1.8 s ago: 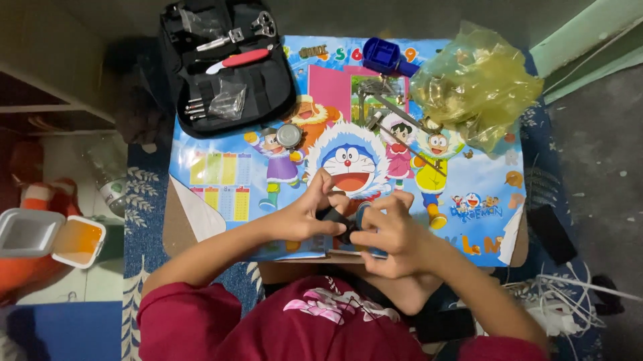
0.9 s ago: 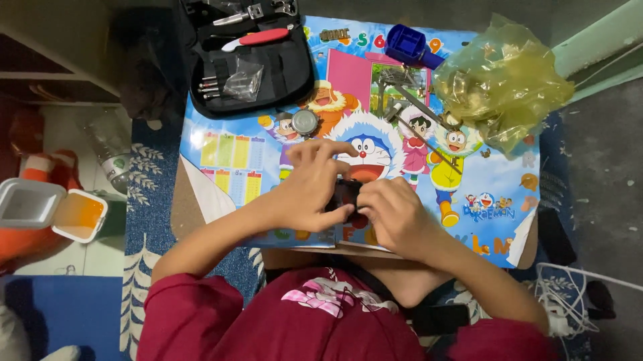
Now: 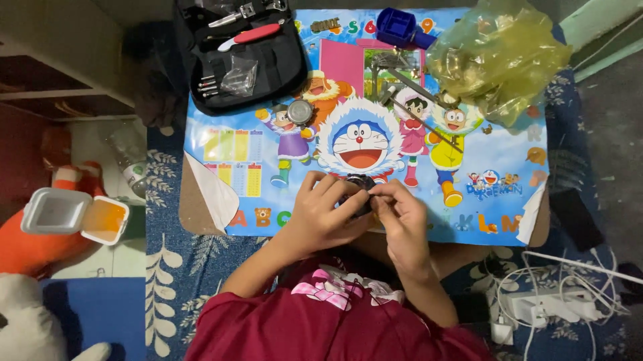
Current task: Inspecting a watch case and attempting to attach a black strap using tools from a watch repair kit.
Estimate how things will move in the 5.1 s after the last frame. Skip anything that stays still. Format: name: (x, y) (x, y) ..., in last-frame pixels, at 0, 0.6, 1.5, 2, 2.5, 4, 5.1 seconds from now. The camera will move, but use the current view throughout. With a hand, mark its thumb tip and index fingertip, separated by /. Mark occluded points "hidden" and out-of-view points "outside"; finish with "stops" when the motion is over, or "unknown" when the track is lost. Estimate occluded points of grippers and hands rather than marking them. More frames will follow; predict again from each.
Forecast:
black wristwatch: (360, 194) (366, 200) (379, 228) (374, 235) (371, 231) (362, 233) (362, 253)
left hand: (375, 206)/(368, 193) (377, 210)/(372, 191) (377, 253)/(380, 235) (378, 259)/(385, 216) (358, 235)/(374, 218) (358, 231)/(370, 219) (355, 247)/(343, 232)
right hand: (371, 196)/(367, 192) (381, 194)/(374, 195) (387, 241)/(404, 262) (402, 221)/(403, 245) (401, 221)/(399, 245) (383, 225)/(381, 246) (348, 254)/(363, 240)

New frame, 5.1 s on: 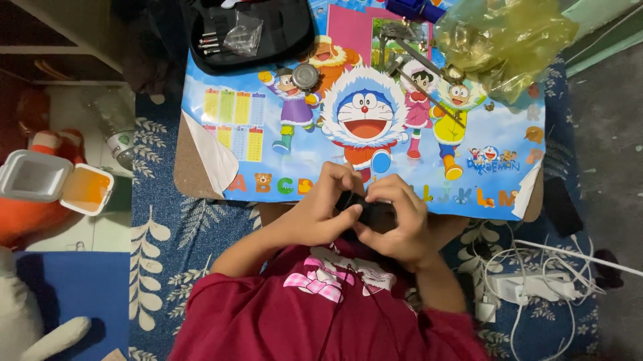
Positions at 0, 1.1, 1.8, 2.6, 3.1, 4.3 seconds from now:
black wristwatch: (366, 212) (371, 233) (368, 231) (360, 231) (366, 237) (381, 204)
left hand: (359, 206)/(349, 189) (359, 225)/(352, 209) (354, 226)/(348, 216) (350, 225)/(342, 211) (353, 221)/(347, 204) (350, 188)/(348, 155)
right hand: (351, 214)/(367, 199) (365, 249)/(369, 219) (366, 246)/(367, 240) (360, 246)/(377, 239) (347, 255)/(374, 227) (399, 230)/(412, 218)

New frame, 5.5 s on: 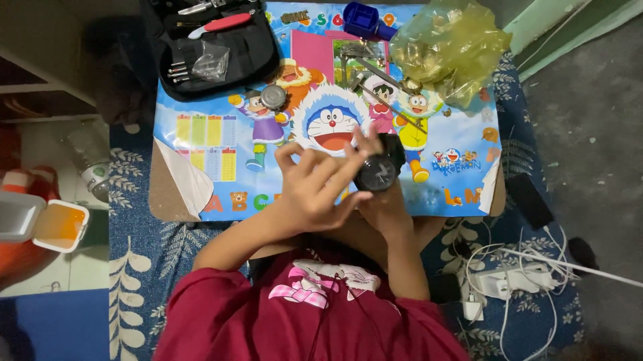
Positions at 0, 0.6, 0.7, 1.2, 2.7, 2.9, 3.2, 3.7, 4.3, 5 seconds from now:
black wristwatch: (379, 168) (401, 181) (399, 175) (399, 182) (373, 185) (360, 188) (350, 191) (365, 188) (349, 199) (318, 159)
left hand: (370, 193)/(367, 149) (387, 215)/(393, 181) (387, 214)/(389, 178) (389, 206)/(385, 169) (332, 203)/(359, 212) (329, 203)/(347, 208) (325, 204)/(345, 199) (298, 242)/(318, 235) (347, 214)/(349, 211) (336, 170)/(341, 132)
right hand: (340, 184)/(344, 143) (375, 153)/(396, 125) (405, 145)/(426, 122) (387, 180)/(458, 154) (366, 194)/(414, 181) (359, 201)/(408, 185) (359, 201)/(398, 190) (376, 177)/(377, 168) (346, 178)/(338, 161) (344, 175)/(345, 158)

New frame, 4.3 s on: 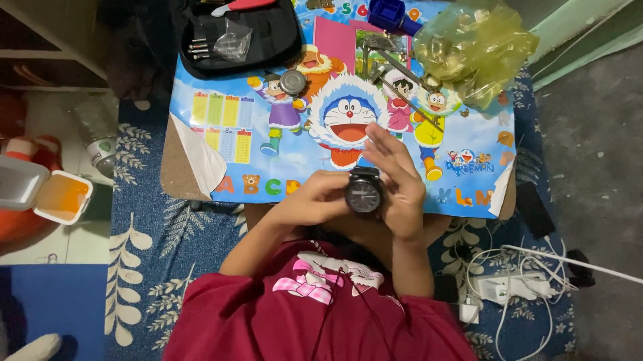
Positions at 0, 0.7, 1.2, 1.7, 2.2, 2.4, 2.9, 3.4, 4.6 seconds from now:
black wristwatch: (364, 192) (335, 150) (329, 149) (322, 164) (315, 183) (314, 178) (316, 184) (321, 181) (329, 165)
left hand: (360, 207)/(362, 204) (352, 162)/(362, 124) (363, 151)/(351, 106) (344, 157)/(308, 94) (289, 144)/(316, 95) (288, 143)/(304, 91) (298, 172)/(278, 111) (317, 159)/(318, 105) (335, 137)/(355, 117)
right hand: (364, 170)/(359, 153) (359, 168)/(364, 150) (348, 176)/(356, 145) (342, 180)/(338, 164) (327, 207)/(342, 169) (329, 207)/(343, 180) (324, 195)/(335, 166) (332, 188)/(341, 166) (333, 188)/(349, 185)

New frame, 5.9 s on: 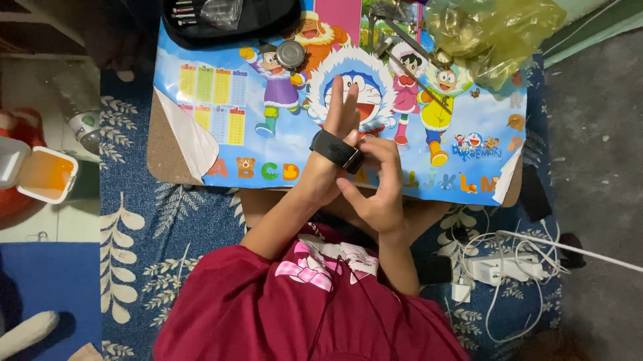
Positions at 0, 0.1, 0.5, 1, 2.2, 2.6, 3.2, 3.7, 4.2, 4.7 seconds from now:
black wristwatch: (338, 151) (339, 152) (338, 154) (340, 143) (369, 58) (372, 31) (373, 34) (371, 36) (370, 40) (361, 47)
left hand: (357, 129)/(337, 78) (356, 126)/(339, 76) (352, 127)/(337, 78) (364, 129)/(383, 92) (352, 69)/(358, 26) (347, 50)/(364, 6) (348, 44)/(359, 19) (346, 52)/(355, 24) (349, 55)/(356, 30) (347, 72)/(351, 32)
right hand: (335, 178)/(360, 144) (331, 178)/(361, 140) (342, 176)/(364, 142) (344, 164)/(365, 145) (388, 89)/(404, 64) (388, 49)/(395, 18) (385, 55)/(393, 30) (383, 57)/(389, 17) (388, 62)/(389, 23) (399, 51)/(408, 27)

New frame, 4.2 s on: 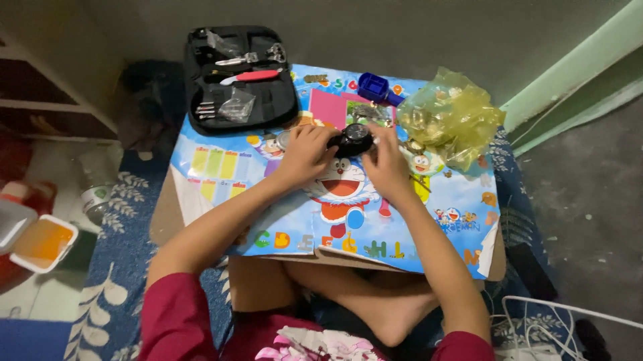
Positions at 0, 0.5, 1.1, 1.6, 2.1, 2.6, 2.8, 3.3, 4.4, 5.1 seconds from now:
black wristwatch: (353, 139) (345, 145) (346, 158) (345, 170) (344, 170) (346, 161) (347, 167) stops
metal tweezers: (380, 122) (380, 122) (380, 122) (375, 131) (374, 139) (368, 144) (378, 149) (391, 162) (386, 158) (392, 158)
left hand: (336, 150)/(341, 133) (335, 163)/(337, 134) (336, 180)/(344, 148) (339, 187)/(338, 171) (348, 186)/(337, 177) (343, 162)/(332, 171) (342, 164)/(345, 159) stops
right hand: (368, 156)/(366, 128) (376, 147)/(381, 131) (366, 166)/(360, 152) (390, 144)/(386, 131) (375, 146)/(388, 145) (368, 153)/(378, 141) (373, 157)/(374, 157) (383, 151)/(394, 153) (383, 141)/(391, 145) (396, 142)/(400, 147)

